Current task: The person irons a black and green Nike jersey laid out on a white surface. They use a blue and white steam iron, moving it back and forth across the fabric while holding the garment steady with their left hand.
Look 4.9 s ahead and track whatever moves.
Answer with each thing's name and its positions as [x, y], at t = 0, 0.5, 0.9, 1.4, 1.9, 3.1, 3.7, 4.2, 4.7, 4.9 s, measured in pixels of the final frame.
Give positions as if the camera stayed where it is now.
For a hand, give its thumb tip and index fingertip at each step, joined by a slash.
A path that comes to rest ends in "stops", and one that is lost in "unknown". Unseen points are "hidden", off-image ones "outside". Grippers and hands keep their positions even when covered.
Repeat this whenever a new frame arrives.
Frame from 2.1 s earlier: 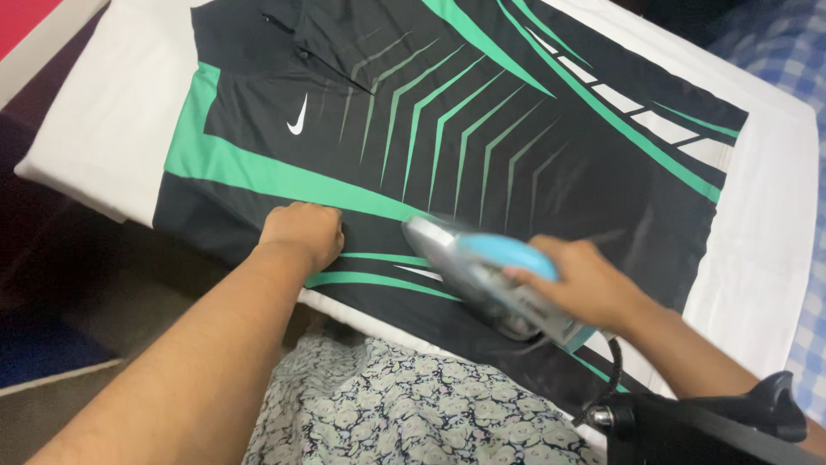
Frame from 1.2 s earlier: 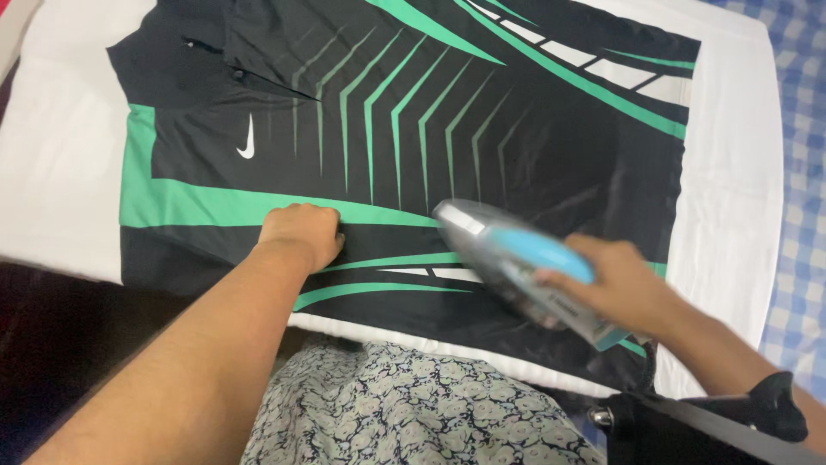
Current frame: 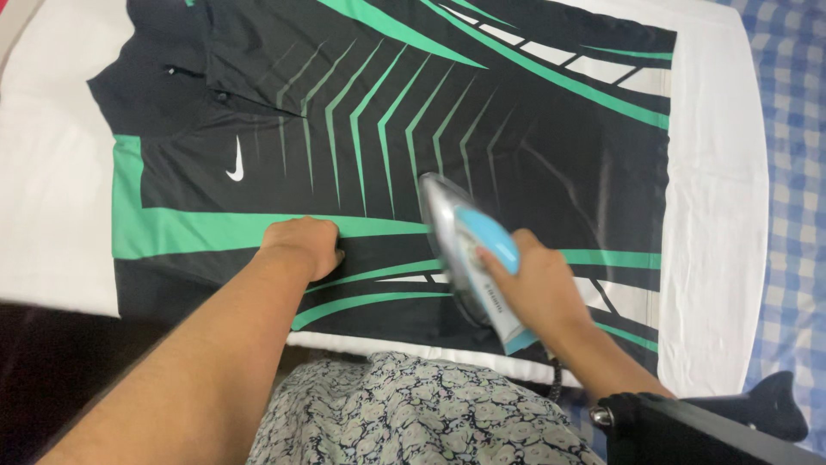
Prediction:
blue and white iron: [476, 264] [566, 263] [479, 271] [612, 287] [647, 313] [560, 220] [518, 185] [558, 177] [632, 193] [637, 215]
left hand: [337, 256]/[323, 250] [344, 252]/[328, 248] [358, 252]/[343, 247] [355, 256]/[340, 251] [362, 257]/[346, 254] [421, 237]/[416, 234] [410, 223]/[404, 221] [431, 217]/[424, 218] stops
right hand: [481, 254]/[510, 260] [571, 236]/[572, 260] [479, 261]/[498, 280] [628, 266]/[633, 297] [662, 297]/[671, 327] [568, 194]/[580, 222] [516, 156]/[538, 174] [566, 140]/[585, 166] [643, 159]/[654, 194] [648, 184]/[660, 222]

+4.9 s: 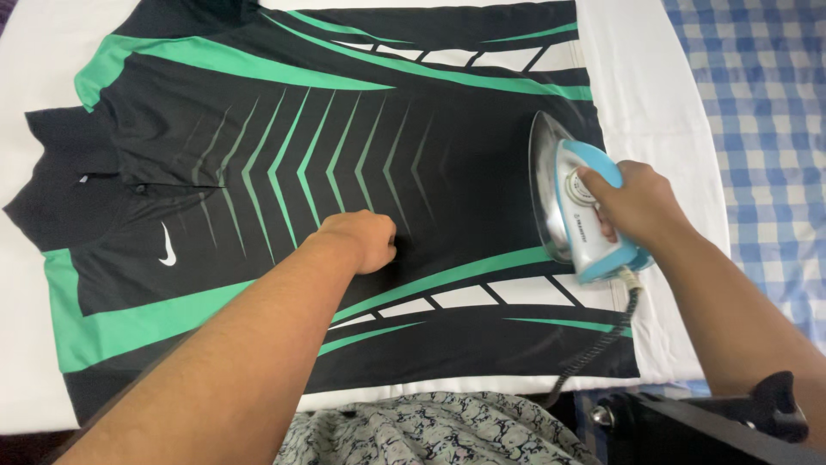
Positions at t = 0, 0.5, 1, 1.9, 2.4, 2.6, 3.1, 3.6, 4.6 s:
blue and white iron: [580, 201] [621, 193] [585, 223] [583, 273] [634, 296] [583, 285] [467, 285] [389, 280] [265, 292]
left hand: [384, 250]/[387, 246] [386, 250]/[388, 249] [379, 264]/[373, 261] [380, 280]/[368, 277] [374, 279]/[369, 278] [367, 279]/[368, 276] [331, 291]/[333, 285] [288, 303]/[286, 304] [201, 322]/[204, 317]
right hand: [581, 172]/[602, 203] [636, 156]/[650, 188] [594, 188]/[604, 214] [588, 252]/[607, 280] [648, 267]/[648, 292] [589, 265]/[600, 282] [467, 272]/[491, 273] [384, 274]/[408, 274] [260, 287]/[289, 273]

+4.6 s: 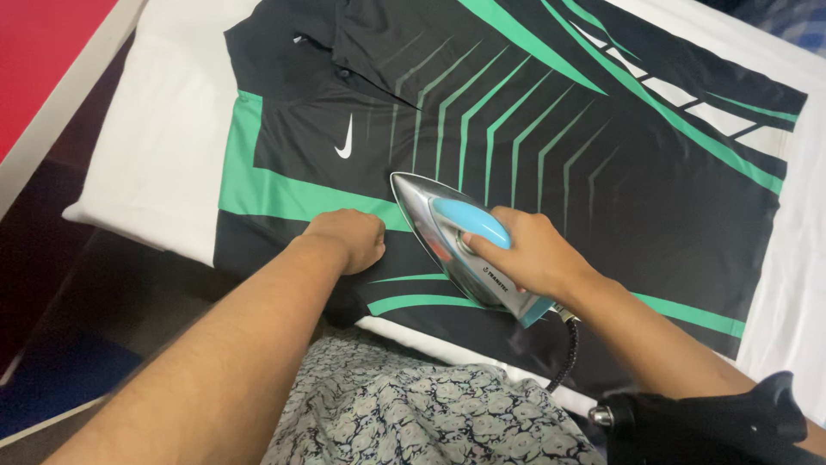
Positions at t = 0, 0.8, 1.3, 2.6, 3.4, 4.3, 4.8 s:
blue and white iron: [462, 245] [422, 223] [434, 181] [397, 189] [375, 166] [339, 146] [317, 135]
left hand: [378, 246]/[376, 242] [345, 233]/[343, 235] [335, 230]/[336, 232] [332, 208]/[333, 210] [276, 185]/[273, 186] [254, 164]/[241, 167] [251, 165]/[236, 172]
right hand: [469, 239]/[483, 237] [421, 209]/[442, 216] [435, 159]/[458, 176] [399, 182]/[428, 181] [371, 154]/[401, 151] [335, 134]/[370, 136] [312, 122]/[351, 112]

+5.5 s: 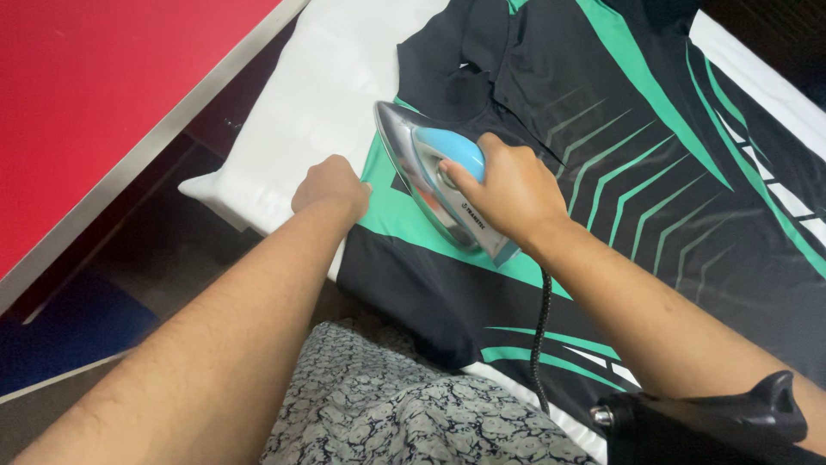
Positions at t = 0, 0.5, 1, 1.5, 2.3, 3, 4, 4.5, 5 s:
blue and white iron: [441, 181] [454, 183] [464, 177] [464, 175] [459, 160] [468, 216] [433, 210] [470, 260] [465, 250]
left hand: [367, 189]/[346, 187] [370, 190]/[349, 188] [367, 192]/[348, 188] [368, 194]/[348, 194] [372, 192]/[357, 197] [377, 196]/[358, 198] [366, 228]/[351, 232] [360, 237]/[344, 232] [361, 253]/[343, 245]
right hand: [444, 168]/[481, 170] [455, 171]/[493, 175] [463, 158]/[497, 169] [459, 154]/[486, 170] [458, 134]/[486, 146] [469, 203]/[493, 202] [427, 194]/[453, 197] [466, 252]/[492, 254] [466, 240]/[485, 243]

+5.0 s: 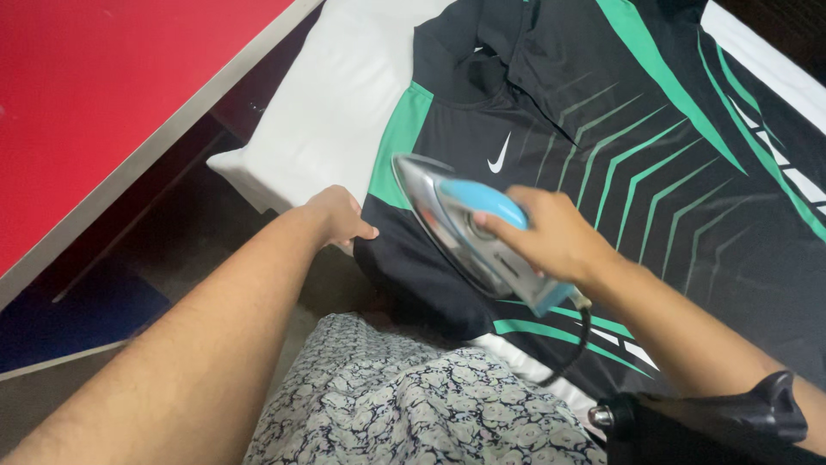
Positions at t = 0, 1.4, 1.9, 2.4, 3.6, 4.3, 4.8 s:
blue and white iron: [476, 231] [548, 302] [581, 310] [595, 285] [562, 234] [585, 196] [578, 185]
left hand: [372, 235]/[354, 227] [372, 221]/[352, 231] [381, 230]/[357, 233] [376, 223]/[349, 236] [470, 160]/[458, 159] [489, 93]/[474, 100] [484, 88]/[480, 95]
right hand: [478, 221]/[497, 225] [557, 301]/[587, 297] [595, 304]/[615, 302] [603, 265]/[614, 287] [569, 214]/[583, 233] [595, 170]/[604, 205] [586, 167]/[596, 186]

